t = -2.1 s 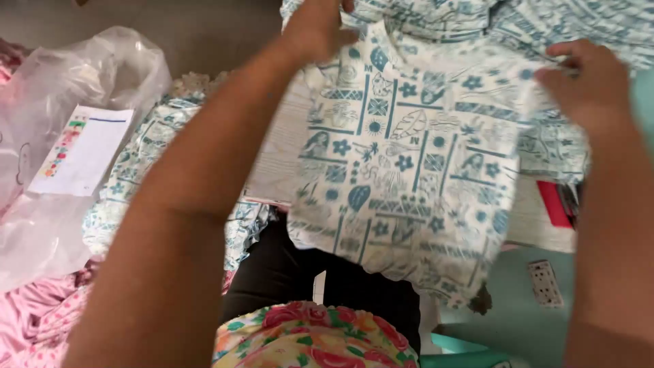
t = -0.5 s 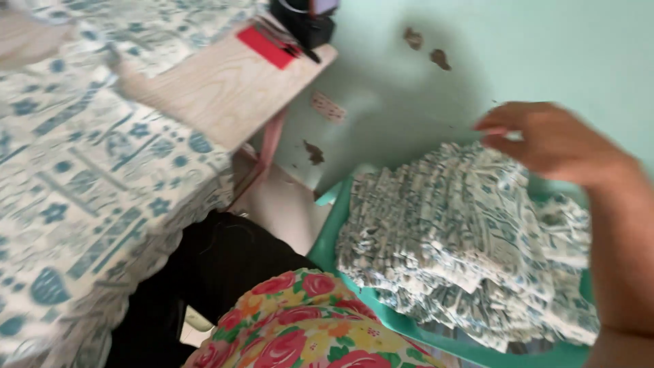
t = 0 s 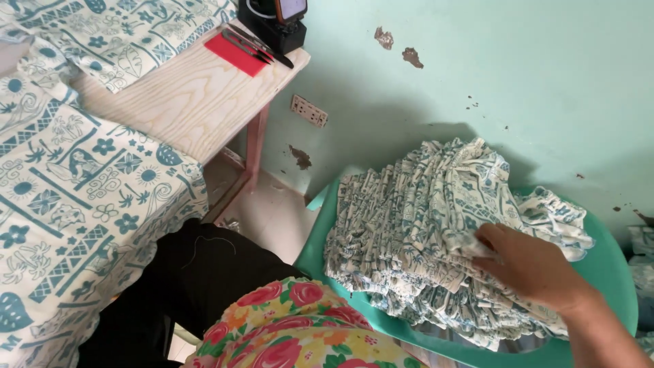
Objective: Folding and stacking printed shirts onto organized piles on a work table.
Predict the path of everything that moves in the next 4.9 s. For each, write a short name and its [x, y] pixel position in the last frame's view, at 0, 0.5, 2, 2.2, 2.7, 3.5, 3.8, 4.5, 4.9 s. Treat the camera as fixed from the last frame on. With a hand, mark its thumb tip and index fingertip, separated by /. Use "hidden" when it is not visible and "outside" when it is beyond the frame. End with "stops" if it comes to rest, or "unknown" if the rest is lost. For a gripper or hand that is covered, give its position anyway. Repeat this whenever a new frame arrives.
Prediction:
white and teal printed shirt: [77, 199] [77, 199] [77, 199] [77, 199] [77, 199] [77, 199] [55, 234] [50, 260] outside
white and teal printed shorts: [475, 204] [527, 135] outside outside outside outside outside outside hidden
right hand: [475, 263]/[480, 255] [552, 92]/[529, 106] outside [45, 130]/[16, 141] [54, 131]/[25, 145] [93, 132]/[64, 139] [191, 219]/[190, 201] [124, 177]/[124, 174] [64, 147]/[37, 109]

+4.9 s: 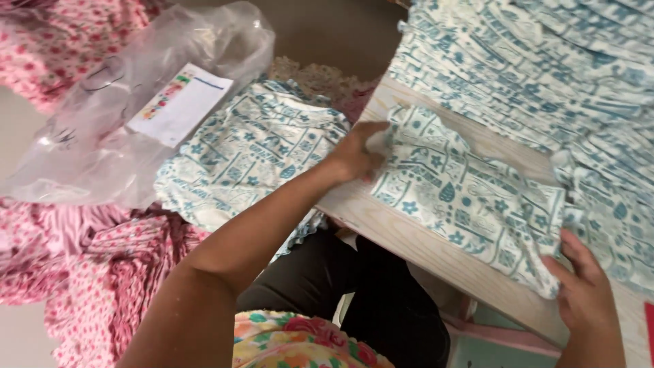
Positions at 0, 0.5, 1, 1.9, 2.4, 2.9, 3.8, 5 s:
white and teal printed shirt: [470, 199] [473, 200] [485, 193] stops
white and teal printed shirt: [255, 158] [258, 166] [302, 216] [422, 252] [415, 249] [415, 250] [421, 284] [454, 342]
left hand: [379, 163]/[387, 124] [284, 236]/[277, 229] [318, 187]/[303, 190] [409, 196]/[445, 163] [413, 194]/[415, 190] [438, 193]/[424, 176] [510, 270]/[509, 283] [400, 269]/[385, 280]
right hand: [544, 256]/[562, 233] [558, 266]/[568, 256] [358, 344]/[357, 266] [503, 260]/[538, 280] [514, 257]/[512, 252] [545, 265]/[544, 286] [517, 290]/[517, 300] outside

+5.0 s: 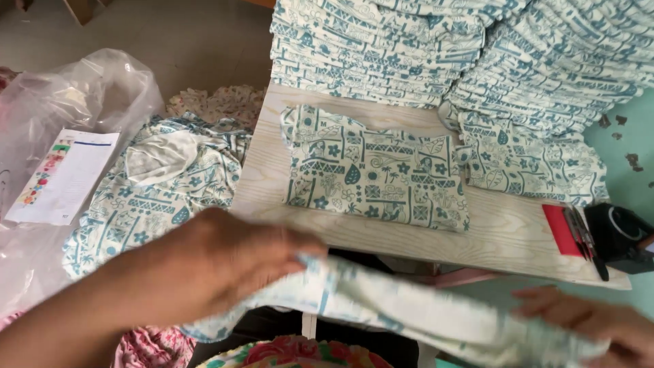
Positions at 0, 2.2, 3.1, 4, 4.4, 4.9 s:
white and teal printed shirt: [399, 307] [363, 211] [363, 211] [363, 211] [369, 232] [371, 244]
white and teal printed shorts: hidden outside [492, 178] [378, 165] [372, 161] [372, 161]
right hand: [584, 356]/[575, 349] outside [494, 248]/[468, 196] [442, 176]/[456, 152] [459, 242]/[465, 242] [471, 316]/[459, 302]

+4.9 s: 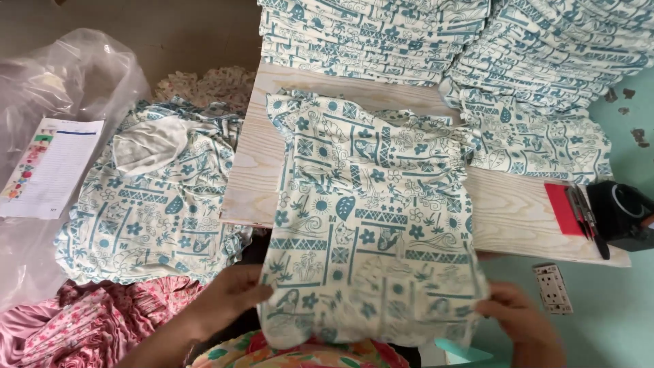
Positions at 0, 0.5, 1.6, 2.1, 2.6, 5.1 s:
white and teal printed shirt: [373, 235] [376, 166] [383, 158] stops
white and teal printed shirt: [153, 199] [153, 199] [154, 214] [255, 227] [288, 267] [270, 278]
white and teal printed shirt: hidden hidden hidden [28, 236] [28, 236] [420, 264]
left hand: [273, 287]/[286, 287] [288, 156]/[294, 122] [170, 211]/[166, 203] [181, 234]/[177, 174] [174, 231]/[161, 231] [249, 184]/[302, 141]
right hand: [474, 305]/[462, 292] [472, 179]/[468, 161] [501, 193]/[499, 187] [285, 353]/[287, 263] [364, 251]/[368, 242] unknown

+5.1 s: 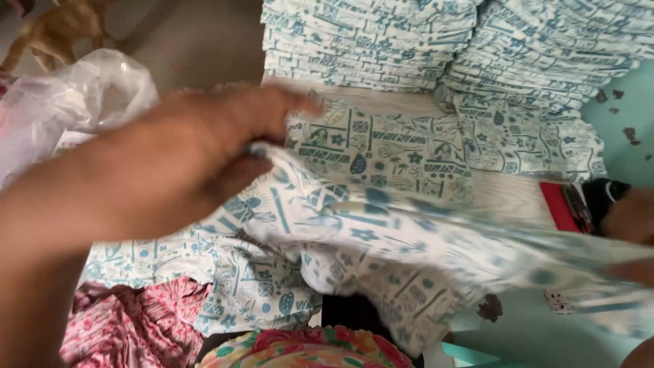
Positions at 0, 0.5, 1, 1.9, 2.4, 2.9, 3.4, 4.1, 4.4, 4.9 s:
white and teal printed shirt: [409, 245] [436, 281] [371, 183] [354, 189] stops
left hand: [255, 167]/[299, 129] [282, 196]/[305, 178] [316, 103]/[330, 104] [351, 142]/[362, 116] unknown

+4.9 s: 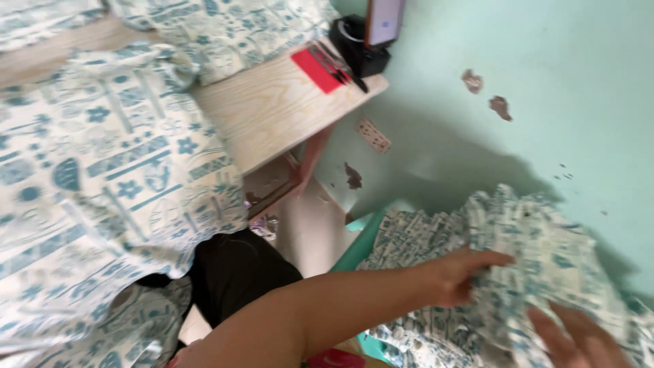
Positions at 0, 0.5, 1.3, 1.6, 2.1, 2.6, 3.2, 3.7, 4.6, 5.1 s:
white and teal printed shirt: [112, 179] [112, 179] [112, 179] [112, 179] [112, 179] [112, 179] [112, 179] [112, 179] [172, 197] [176, 209]
bundle of printed shorts: [542, 276] [473, 119] [230, 81] [149, 101] stops
white and teal printed shorts: hidden hidden hidden [270, 76] [313, 42] [40, 63] [82, 141] [17, 168] stops
left hand: [514, 260]/[516, 259] [459, 120]/[472, 78] [220, 91]/[199, 64] [244, 119]/[261, 106] [258, 111]/[267, 87] outside outside outside [20, 351]/outside outside
right hand: [544, 351]/[547, 311] [510, 266]/[471, 222] [314, 155]/[295, 122] [304, 148]/[290, 131] [336, 21]/[337, 7] outside [133, 94]/[155, 62] [156, 156]/[181, 109] [240, 229]/[242, 215] [239, 127]/[222, 139]

